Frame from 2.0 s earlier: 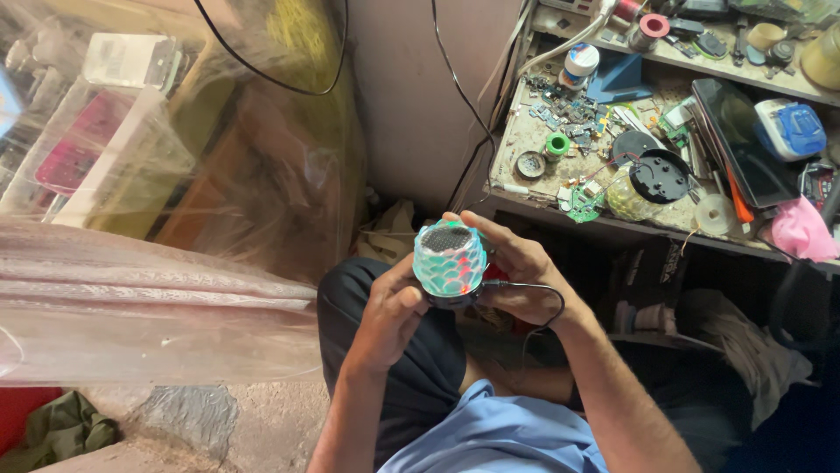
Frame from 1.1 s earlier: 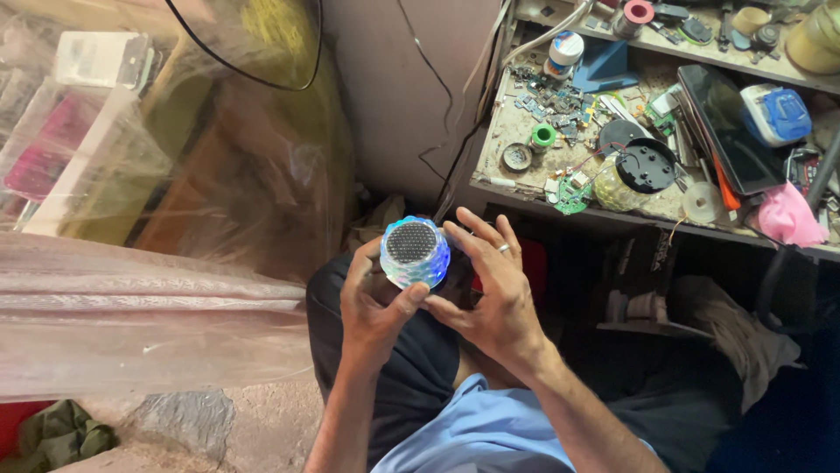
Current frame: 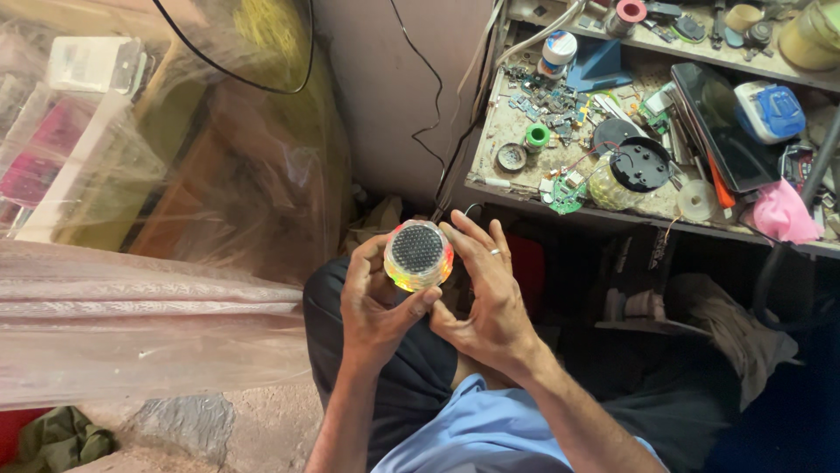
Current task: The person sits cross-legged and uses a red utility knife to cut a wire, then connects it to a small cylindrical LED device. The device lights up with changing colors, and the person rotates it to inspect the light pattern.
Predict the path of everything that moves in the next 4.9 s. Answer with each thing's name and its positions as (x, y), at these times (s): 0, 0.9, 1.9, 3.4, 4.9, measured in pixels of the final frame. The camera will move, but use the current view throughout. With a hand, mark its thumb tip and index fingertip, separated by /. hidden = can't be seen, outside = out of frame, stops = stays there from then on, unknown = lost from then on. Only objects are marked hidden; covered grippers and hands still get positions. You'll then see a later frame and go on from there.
cylindrical LED speaker with attached cable: (419, 256) (418, 258) (411, 255) (405, 266) (406, 270)
left hand: (437, 291)/(400, 234) (436, 292)/(397, 238) (424, 289)/(398, 235) (421, 300)/(386, 241) (421, 306)/(387, 246)
right hand: (434, 302)/(442, 229) (430, 297)/(441, 227) (429, 305)/(442, 226) (435, 306)/(445, 251) (433, 309)/(444, 256)

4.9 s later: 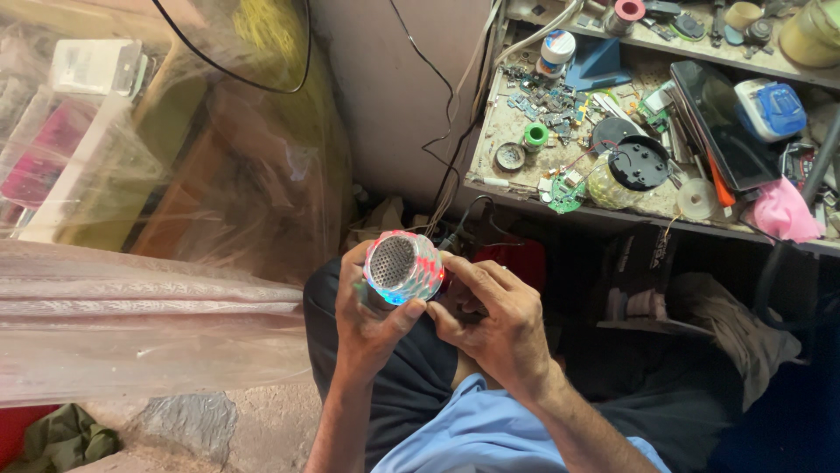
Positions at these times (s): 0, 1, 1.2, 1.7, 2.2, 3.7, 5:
cylindrical LED speaker with attached cable: (404, 268) (406, 269) (405, 268) (405, 268) (404, 267) (429, 269) (460, 260)
left hand: (419, 305)/(385, 244) (419, 305)/(385, 242) (420, 304)/(386, 243) (421, 304)/(385, 241) (421, 301)/(385, 242) (442, 303)/(408, 237) (464, 302)/(414, 252)
right hand: (431, 307)/(442, 254) (431, 308)/(442, 254) (433, 306)/(442, 253) (430, 309)/(443, 253) (430, 308)/(446, 253) (449, 310)/(463, 231) (481, 262)/(470, 204)

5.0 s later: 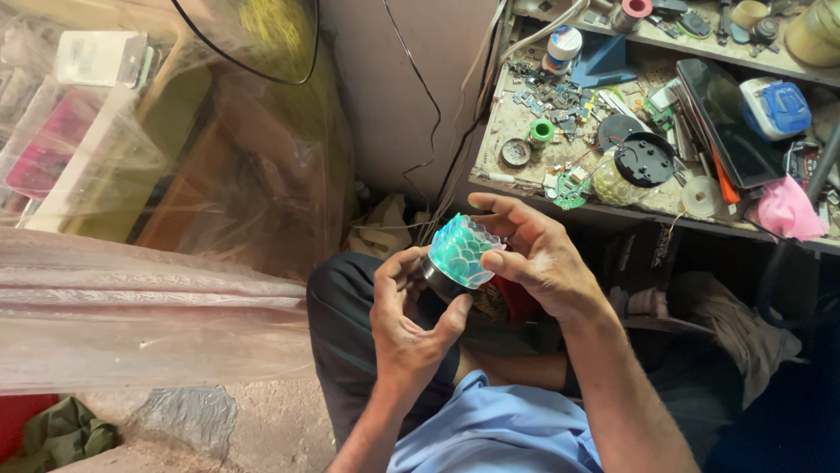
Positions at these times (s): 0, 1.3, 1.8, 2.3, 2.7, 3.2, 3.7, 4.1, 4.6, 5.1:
cylindrical LED speaker with attached cable: (462, 256) (453, 255) (407, 268) (383, 264) (359, 266) (374, 268) (376, 256) (380, 271) (425, 288) (408, 299)
left hand: (466, 299)/(416, 249) (453, 303)/(402, 235) (412, 299)/(392, 234) (356, 294)/(380, 227) (303, 276)/(363, 220) (330, 267)/(372, 227) (337, 252)/(387, 213) (345, 263)/(394, 216) (381, 287)/(413, 236) (373, 324)/(407, 239)
right hand: (484, 258)/(472, 201) (462, 276)/(464, 200) (454, 298)/(472, 218) (431, 338)/(435, 323) (417, 350)/(422, 331) (420, 383)/(420, 360) (436, 376)/(433, 355) (447, 358)/(450, 344) (425, 337)/(469, 277) (430, 339)/(462, 290)

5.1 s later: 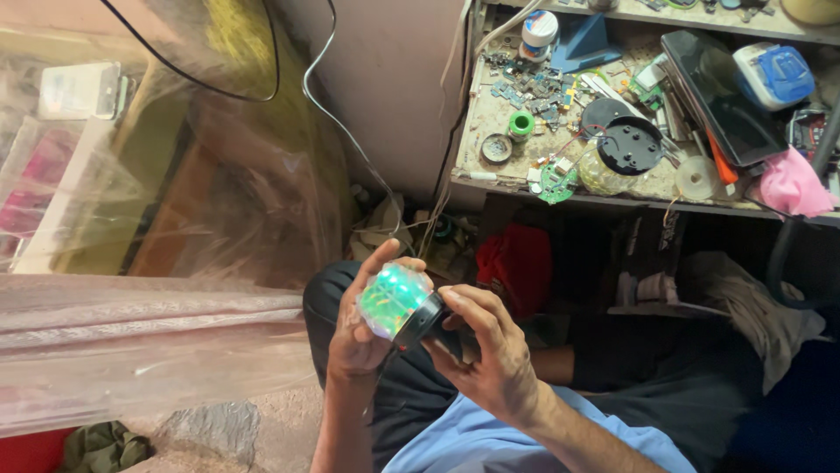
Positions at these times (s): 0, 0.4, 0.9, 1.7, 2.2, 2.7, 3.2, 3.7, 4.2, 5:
cylindrical LED speaker with attached cable: (399, 305) (391, 312) (391, 317) (387, 322) (388, 330) stops
left hand: (363, 334)/(397, 243) (349, 321)/(397, 260) (355, 339)/(393, 262) (345, 347)/(390, 258) (352, 354)/(389, 261) (357, 350)/(392, 258) (357, 366)/(388, 261) (365, 365)/(391, 259) (362, 363)/(389, 263) (357, 366)/(384, 265)
right hand: (426, 343)/(449, 293) (428, 344)/(437, 302) (431, 339)/(448, 297) (428, 350)/(440, 314) (438, 348)/(428, 342) (444, 349)/(433, 343) (444, 348)/(439, 340) (449, 347)/(440, 342) (449, 345)/(439, 340) (437, 355)/(443, 312)

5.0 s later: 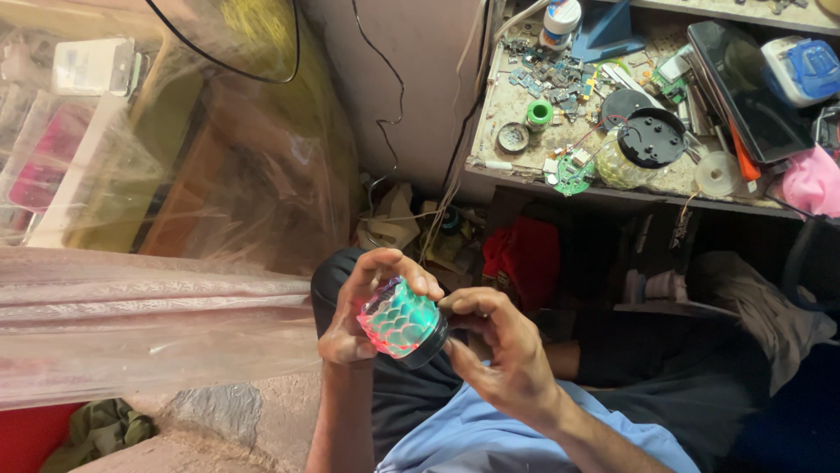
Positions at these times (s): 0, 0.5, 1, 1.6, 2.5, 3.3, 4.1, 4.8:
cylindrical LED speaker with attached cable: (403, 322) (402, 328) (407, 330) (434, 304) (482, 259) (467, 264) (450, 252) (431, 254)
left hand: (367, 351)/(396, 253) (378, 363)/(402, 264) (377, 367)/(404, 261) (433, 347)/(426, 236) (372, 305)/(363, 257) (437, 269)/(448, 224) (426, 254)/(424, 199) (393, 249)/(414, 196)
right hand: (446, 344)/(453, 302) (453, 343)/(442, 311) (456, 343)/(447, 311) (454, 357)/(456, 285) (526, 255)/(464, 266) (510, 258)/(448, 281) (492, 276)/(482, 254) (500, 301)/(493, 297)

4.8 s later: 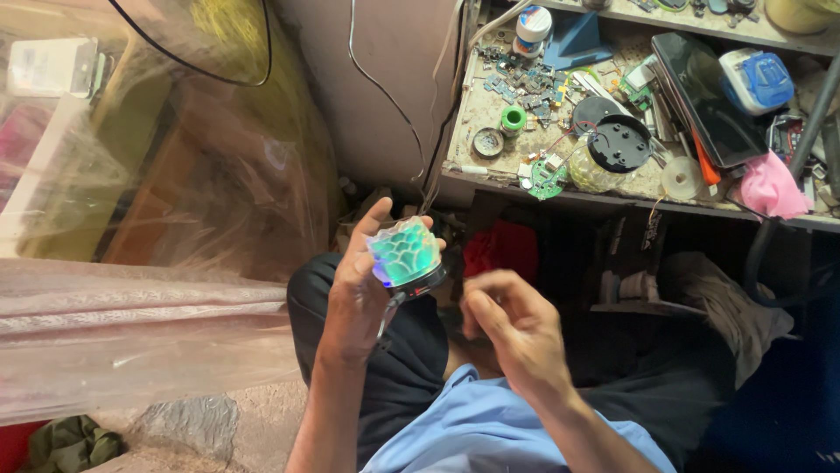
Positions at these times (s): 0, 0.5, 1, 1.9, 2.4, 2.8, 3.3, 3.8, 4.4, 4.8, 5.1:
cylindrical LED speaker with attached cable: (407, 259) (370, 266) (369, 264) (393, 261) (402, 264) (403, 266) (404, 267) (401, 266) (401, 266) (403, 263) (410, 254)
left hand: (367, 255)/(390, 201) (322, 265)/(365, 199) (322, 262)/(362, 197) (415, 260)/(364, 211) (426, 268)/(385, 224) (429, 271)/(384, 228) (420, 273)/(385, 229) (392, 269)/(371, 225) (401, 272)/(373, 226) (396, 272)/(372, 220) (419, 279)/(370, 210)

